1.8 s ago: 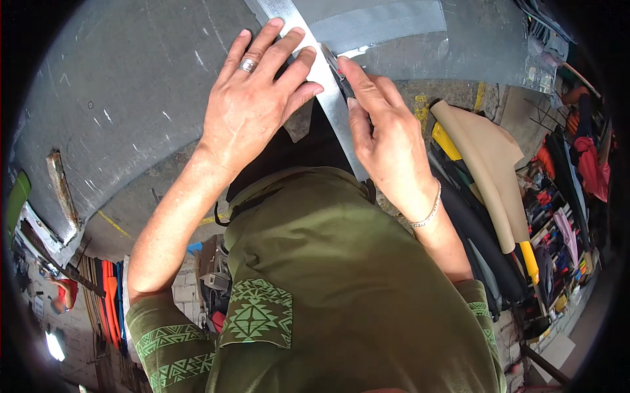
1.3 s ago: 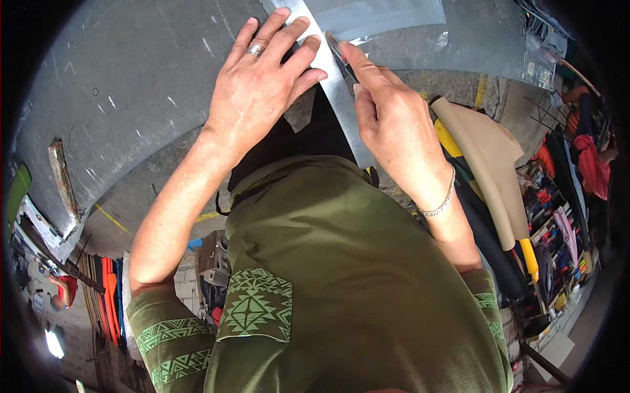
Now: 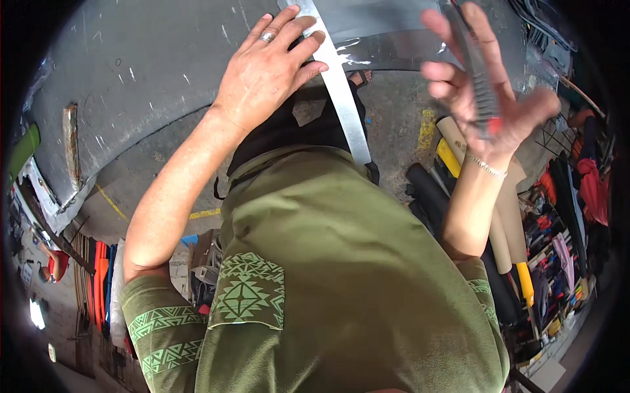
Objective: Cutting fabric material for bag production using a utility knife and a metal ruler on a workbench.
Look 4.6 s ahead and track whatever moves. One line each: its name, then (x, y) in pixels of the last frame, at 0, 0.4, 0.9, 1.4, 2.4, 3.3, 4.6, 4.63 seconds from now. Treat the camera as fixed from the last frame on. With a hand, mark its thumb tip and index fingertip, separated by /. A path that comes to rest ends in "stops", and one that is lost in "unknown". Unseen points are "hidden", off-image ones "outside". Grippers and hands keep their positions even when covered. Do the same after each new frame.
long metal ruler: (329, 59) (331, 60) (332, 63) (334, 65) (337, 68) (329, 54) outside outside
utility knife: (476, 71) (453, 8) (342, 18) (332, 20) hidden outside (424, 124) (433, 130)
left hand: (323, 66)/(320, 37) (327, 67)/(325, 39) (325, 67)/(324, 41) (324, 67)/(323, 41) (327, 68)/(326, 42) (326, 63)/(326, 40) (254, 5)/outside (261, 5)/outside
right hand: (571, 119)/(456, 8) outside outside outside outside unknown

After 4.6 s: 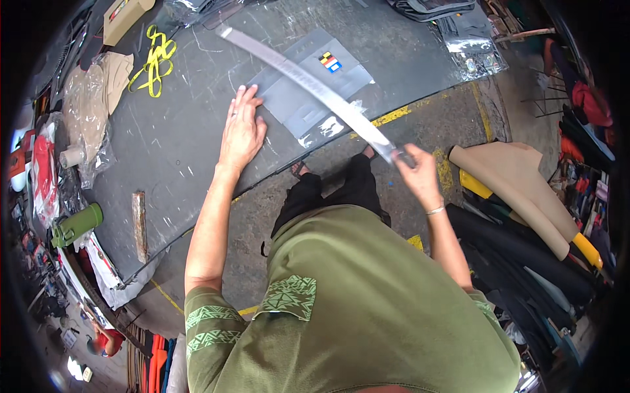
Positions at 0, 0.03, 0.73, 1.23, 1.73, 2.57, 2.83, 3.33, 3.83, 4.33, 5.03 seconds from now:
long metal ruler: (315, 86) (320, 83) (380, 73) (335, 93) (288, 116) (293, 124) (294, 122) (290, 119) stops
utility knife: (405, 157) (414, 158) (428, 166) (408, 171) (354, 171) (342, 147) (344, 144) (335, 154) (322, 158) stops
gray fabric panel with flag patch: (308, 86) (308, 86) (303, 103) (314, 96) (322, 91) stops
left hand: (259, 117)/(261, 100) (263, 116)/(265, 98) (298, 112)/(297, 85) (273, 123)/(252, 101) (267, 105)/(242, 82) (282, 116)/(252, 82) (284, 123)/(251, 83) (289, 130)/(253, 84) (288, 129)/(253, 83) (288, 126)/(255, 81) (286, 129)/(249, 83)
right hand: (397, 158)/(400, 151) (403, 155)/(406, 151) (412, 156)/(412, 163) (393, 164)/(398, 173) (348, 170)/(356, 168) (324, 154)/(338, 151) (326, 152)/(339, 149) (328, 159)/(337, 142) (327, 166)/(325, 135) stops

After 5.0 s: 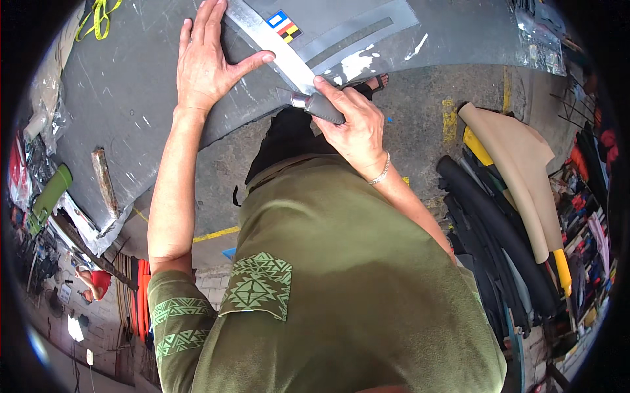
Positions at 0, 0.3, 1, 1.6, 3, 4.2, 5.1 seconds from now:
utility knife: (317, 105) (322, 107) (328, 110) (327, 110) (326, 112) (333, 45) (286, 26)
left hand: (272, 62)/(223, 1) (275, 58)/(226, 3) (277, 46)/(229, 4) (275, 47)/(231, 3) unknown
right hand: (322, 116)/(321, 80) (327, 111)/(325, 81) (329, 115)/(327, 78) (330, 117)/(327, 79) (329, 117)/(327, 79) (339, 69)/(342, 32) (301, 41)/(287, 13)

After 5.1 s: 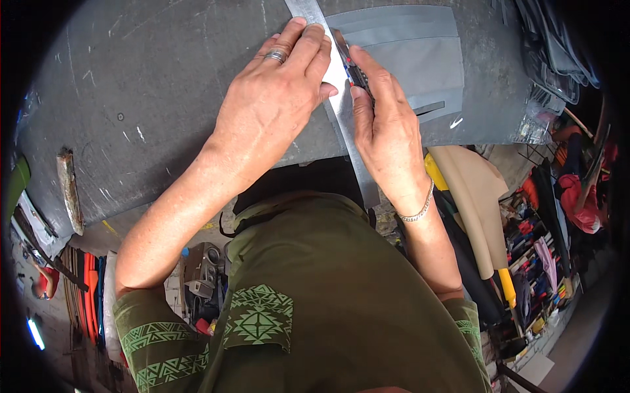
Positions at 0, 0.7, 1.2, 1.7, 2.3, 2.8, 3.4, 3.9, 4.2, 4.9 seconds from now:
long metal ruler: (339, 86) (342, 94) (342, 96) (342, 93) (337, 89) (340, 92) (343, 95) (343, 97) stops
utility knife: (352, 69) (354, 62) (357, 64) (529, 70) outside (328, 9) (329, 12) (330, 14) (328, 15) (360, 90)
right hand: (362, 93)/(361, 55) (369, 90)/(361, 48) (375, 90)/(364, 47) (547, 172)/(462, 20) unknown

